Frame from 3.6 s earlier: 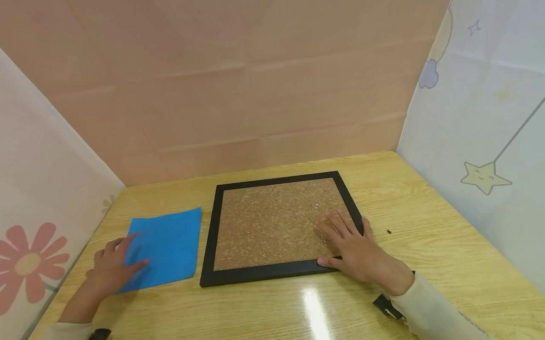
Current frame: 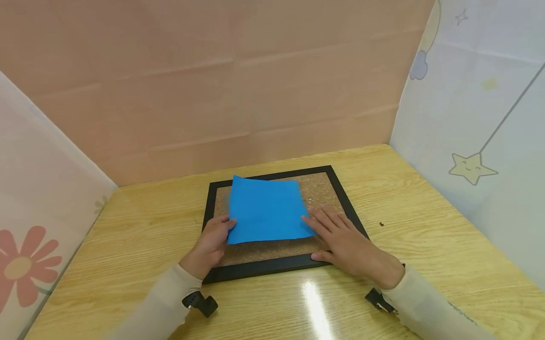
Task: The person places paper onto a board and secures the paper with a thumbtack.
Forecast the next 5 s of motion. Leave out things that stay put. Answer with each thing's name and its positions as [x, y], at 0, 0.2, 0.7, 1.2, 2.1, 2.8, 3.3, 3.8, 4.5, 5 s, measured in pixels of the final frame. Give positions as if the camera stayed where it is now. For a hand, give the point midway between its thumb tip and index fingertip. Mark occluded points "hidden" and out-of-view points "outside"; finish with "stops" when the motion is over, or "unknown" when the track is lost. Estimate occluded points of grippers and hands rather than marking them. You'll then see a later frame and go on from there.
left hand: [237, 220] [244, 220] [243, 224] [225, 218] [260, 251] [260, 251] unknown

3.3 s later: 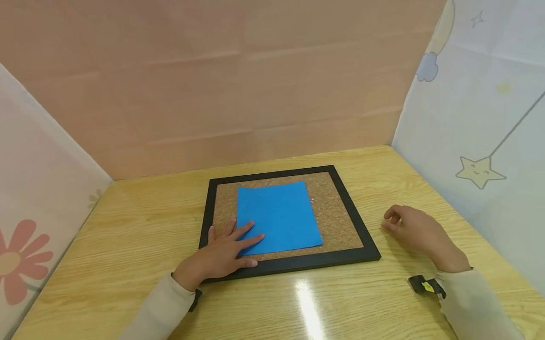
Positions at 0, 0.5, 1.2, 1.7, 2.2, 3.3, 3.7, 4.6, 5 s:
right hand: [389, 225] [391, 231] [389, 232] [388, 221] [389, 223] [388, 213] stops

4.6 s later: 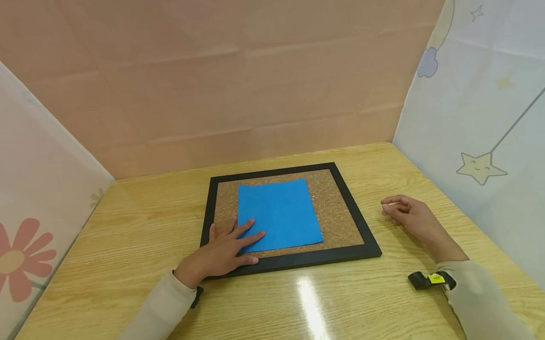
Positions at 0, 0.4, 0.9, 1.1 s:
small dark thumbtack: [383, 211] [381, 211] [369, 207] [344, 201]
right hand: [391, 207] [390, 209] [375, 206] [353, 201]

